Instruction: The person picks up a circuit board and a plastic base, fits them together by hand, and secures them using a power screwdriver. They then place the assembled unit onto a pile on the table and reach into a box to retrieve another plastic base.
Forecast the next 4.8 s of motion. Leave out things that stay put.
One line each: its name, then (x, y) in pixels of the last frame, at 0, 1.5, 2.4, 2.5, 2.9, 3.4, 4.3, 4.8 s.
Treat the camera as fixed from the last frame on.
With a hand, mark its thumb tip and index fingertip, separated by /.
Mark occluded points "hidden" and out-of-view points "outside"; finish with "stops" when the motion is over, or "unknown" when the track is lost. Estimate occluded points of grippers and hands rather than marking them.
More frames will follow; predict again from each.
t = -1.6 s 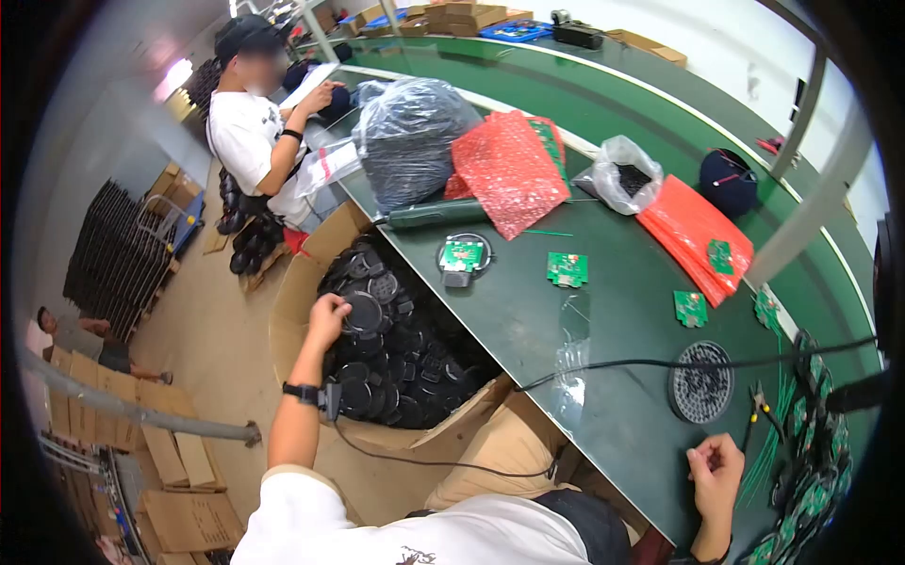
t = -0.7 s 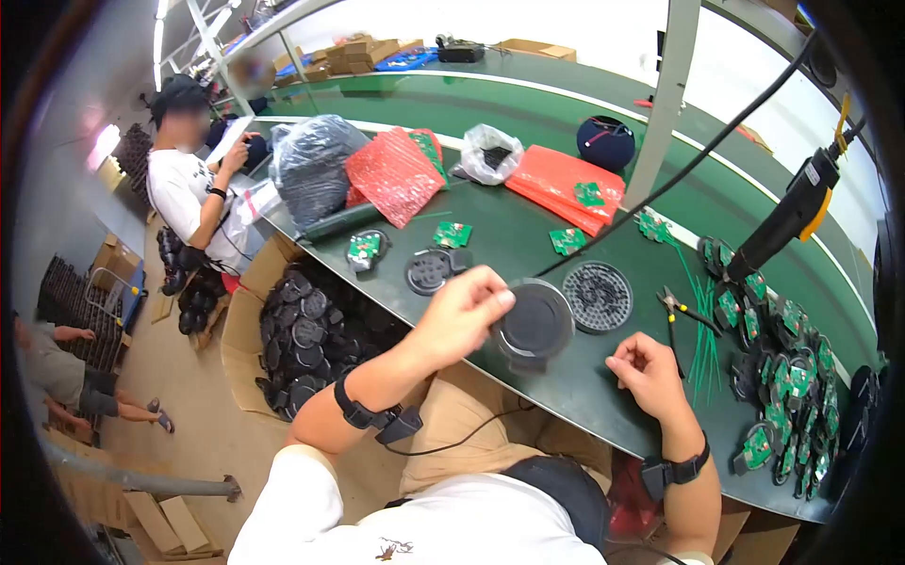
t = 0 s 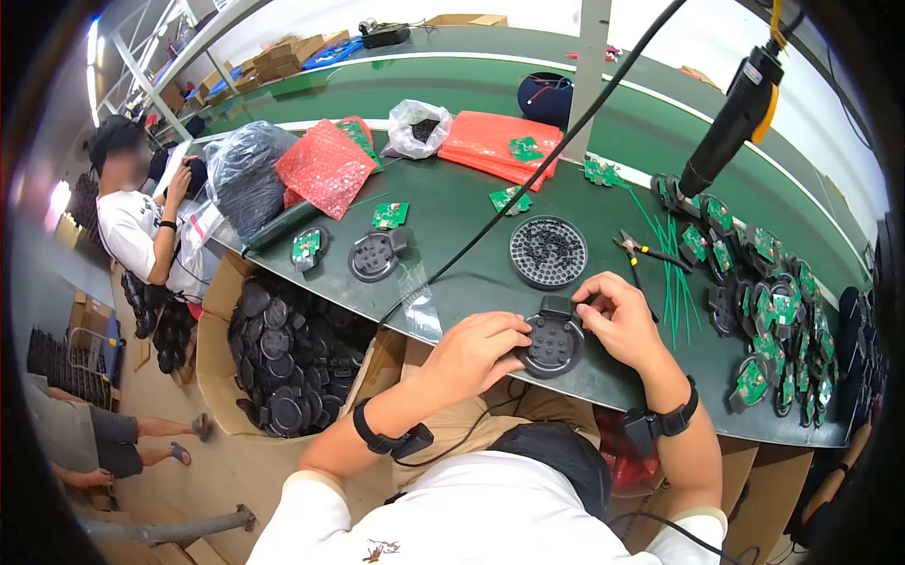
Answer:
round black plastic base: (550, 342) (529, 335) (560, 356) (560, 356) (560, 356) (560, 356) (561, 346) (565, 345)
green circuit board: (511, 201) hidden (572, 316) (572, 318) (572, 318) (571, 315) (570, 335) (565, 334)
left hand: (515, 366)/(523, 343) (527, 389)/(525, 339) (550, 337)/(553, 281) (550, 336)/(556, 283) (549, 325)/(551, 286) (542, 318)/(545, 279) (546, 383)/(550, 316) (547, 370)/(557, 329)
right hand: (580, 310)/(578, 298) (508, 194)/(526, 186) (584, 313)/(581, 289) (585, 313)/(582, 290) (585, 314)/(580, 291) (584, 314)/(582, 289) (584, 358)/(583, 328) (585, 362)/(568, 332)

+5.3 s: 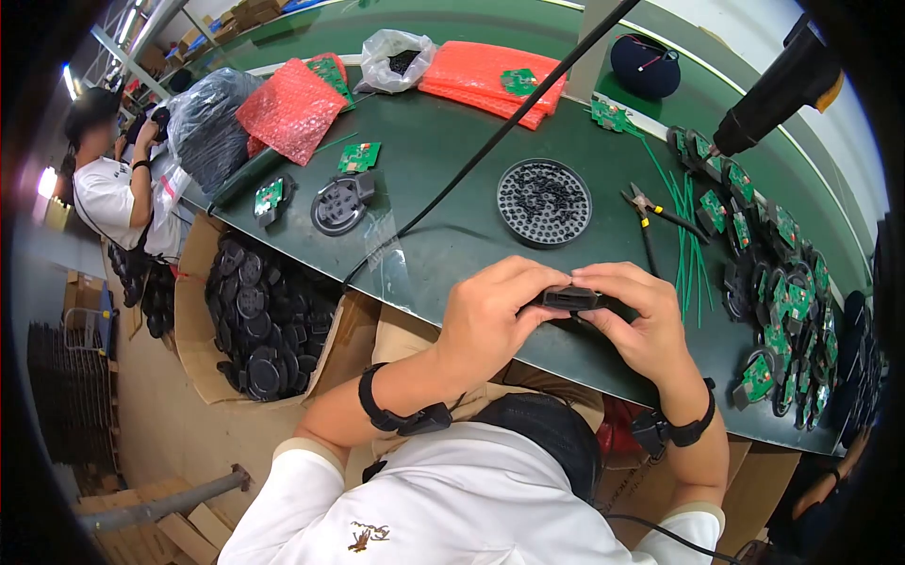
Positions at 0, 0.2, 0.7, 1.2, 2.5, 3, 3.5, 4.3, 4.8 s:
round black plastic base: (571, 299) (574, 300) (574, 303) (575, 308) (568, 311) (572, 316) (573, 321) (548, 311) (544, 310)
green circuit board: (564, 294) (566, 290) (571, 281) (569, 283) hidden (574, 293) (577, 296) (551, 305) (546, 313)
left hand: (555, 310)/(559, 277) (555, 311)/(558, 278) (552, 310)/(557, 279) (547, 308)/(557, 280) (561, 324)/(559, 289) (565, 320)/(561, 293) (564, 319)/(562, 293) (530, 326)/(547, 311) (533, 371)/(534, 312)
right hand: (587, 311)/(579, 281) (587, 311)/(577, 278) (589, 314)/(578, 277) (589, 315)/(576, 279) (580, 320)/(577, 288) (582, 329)/(580, 297) (588, 326)/(585, 303) (573, 332)/(568, 302) (567, 337)/(564, 291)

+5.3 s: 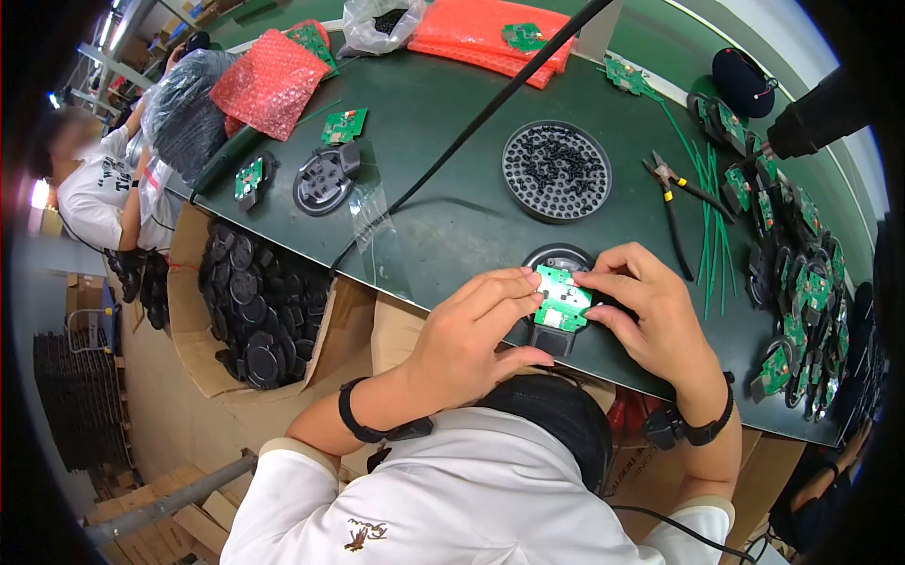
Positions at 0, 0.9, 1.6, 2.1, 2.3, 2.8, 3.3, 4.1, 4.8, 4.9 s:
black and orange power screwdriver: (820, 113) (820, 113) hidden hidden hidden (763, 198) (748, 195) (712, 200) (691, 181) (692, 181)
left hand: (545, 366)/(542, 299) (537, 319)/(529, 273) (532, 182)/(527, 173) (559, 200)/(553, 192) (539, 239)/(546, 231) (533, 276)/(546, 260) (541, 285)/(552, 264) (554, 368)/(552, 310) stops
right hand: (592, 314)/(582, 277) (608, 293)/(605, 267) unknown

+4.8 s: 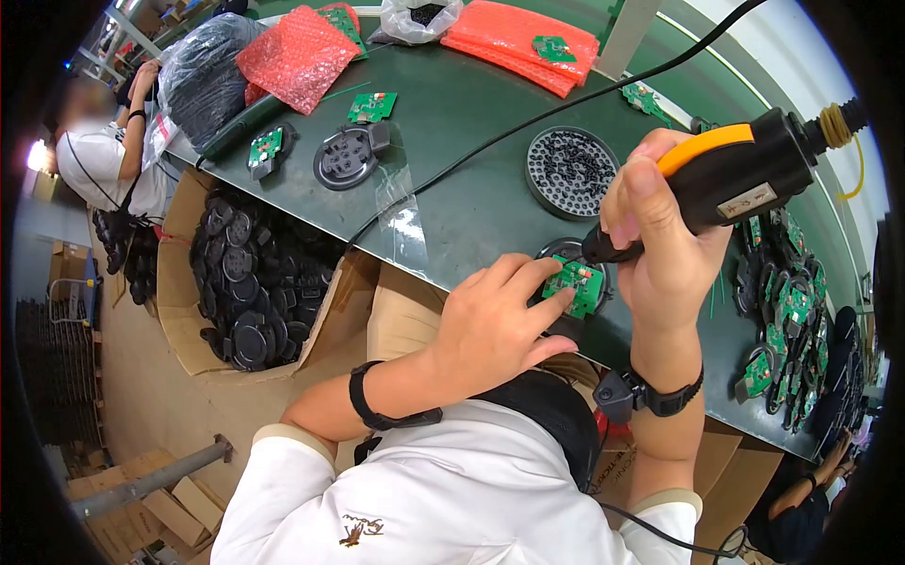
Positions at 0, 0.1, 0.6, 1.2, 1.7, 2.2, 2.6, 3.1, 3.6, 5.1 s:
round black plastic base: (573, 281) (573, 281) (572, 281) (571, 282) (571, 281) (578, 286) (596, 282) (609, 308) (609, 322) (537, 343)
green circuit board: (575, 287) (575, 287) (576, 287) (575, 287) (576, 286) (582, 283) (594, 285) (611, 288) (613, 300) hidden
black and orange power screwdriver: (710, 181) (710, 181) (710, 182) (707, 207) (692, 182) (838, 134) (846, 123) stops
left hand: (566, 350)/(565, 297) (565, 350)/(564, 296) (565, 348)/(566, 297) (563, 347)/(566, 296) (560, 348)/(567, 297) (557, 332)/(568, 290) (588, 305)/(591, 264) (584, 319)/(599, 284) (586, 336)/(602, 299) (579, 301)/(588, 297)
right hand: (627, 153)/(631, 140) (629, 150)/(632, 140) (618, 164)/(628, 157) (606, 183)/(633, 171) (568, 184)/(600, 162) (810, 139)/(798, 114) (608, 307)/(614, 274) (616, 317)/(626, 286) (621, 328)/(632, 302) (516, 383)/(583, 306)

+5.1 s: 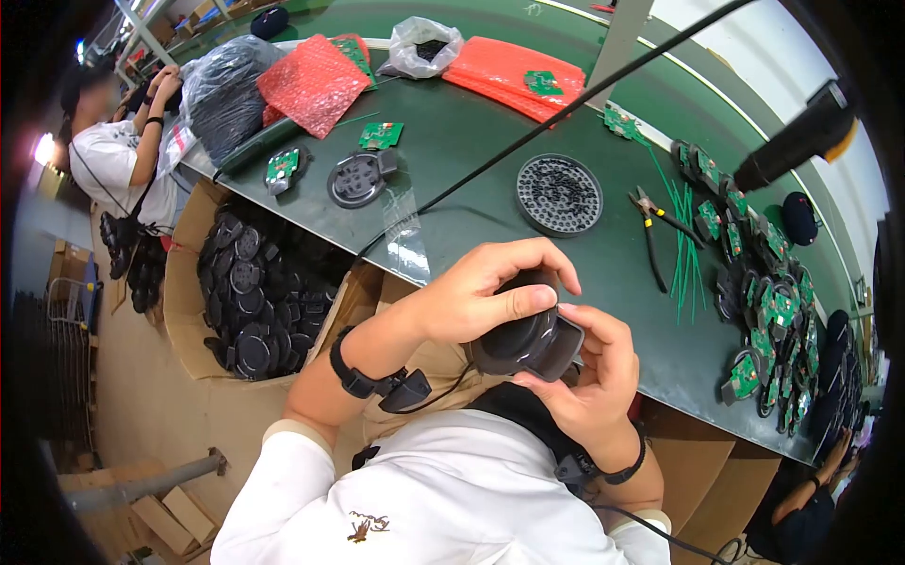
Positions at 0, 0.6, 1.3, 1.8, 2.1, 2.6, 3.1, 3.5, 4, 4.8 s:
round black plastic base: (523, 336) (505, 343) (519, 339) (621, 314) (827, 365) (823, 412) (821, 348) (821, 361) (810, 381) (810, 381)
left hand: (555, 293)/(566, 295) (552, 304)/(548, 321) (557, 294)/(551, 313) (529, 256)/(545, 252) (535, 281)/(542, 286) (545, 289)/(552, 293) (545, 292)/(555, 293) (543, 290)/(550, 294) (548, 289)/(555, 293) (550, 295)/(555, 297)
right hand: (506, 371)/(561, 300) (487, 377)/(545, 326) (505, 368)/(550, 315) (632, 338)/(638, 302) (802, 398)/(815, 384) (810, 417)/(819, 414) (811, 353)/(816, 348) (813, 363)/(820, 361) (794, 394)/(803, 386) (751, 381)/(755, 374)

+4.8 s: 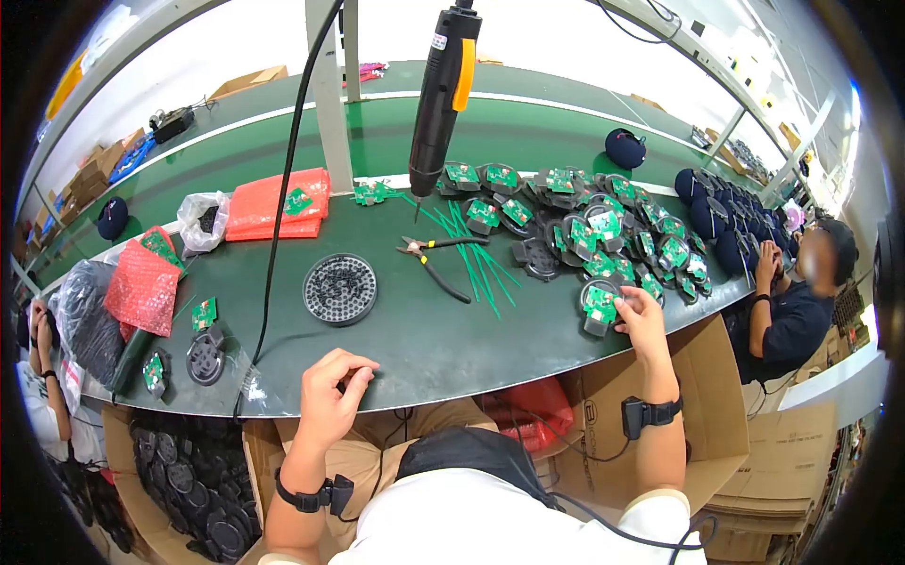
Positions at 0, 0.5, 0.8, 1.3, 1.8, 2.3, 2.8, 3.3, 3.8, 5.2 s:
black base with mounted green board: (578, 236) (580, 235) (558, 250) (424, 350) (435, 349) (436, 352) (429, 365) (427, 367) (422, 368) (407, 368)
left hand: (366, 369)/(371, 367) (372, 371)/(377, 366) (386, 364)/(389, 353) (412, 372)/(389, 301) (402, 366)/(409, 352) (393, 367)/(408, 341) (383, 368)/(406, 342) (378, 366)/(402, 341) (377, 363)/(399, 342) (379, 383)/(375, 322)
right hand: (615, 299)/(618, 290) (582, 261)/(589, 218) (564, 287)/(565, 223) (455, 391)/(450, 319) (459, 354)/(461, 332) (451, 367)/(455, 338) (443, 379)/(443, 348) (445, 382)/(441, 352) (449, 384)/(435, 356) (447, 376)/(438, 363)

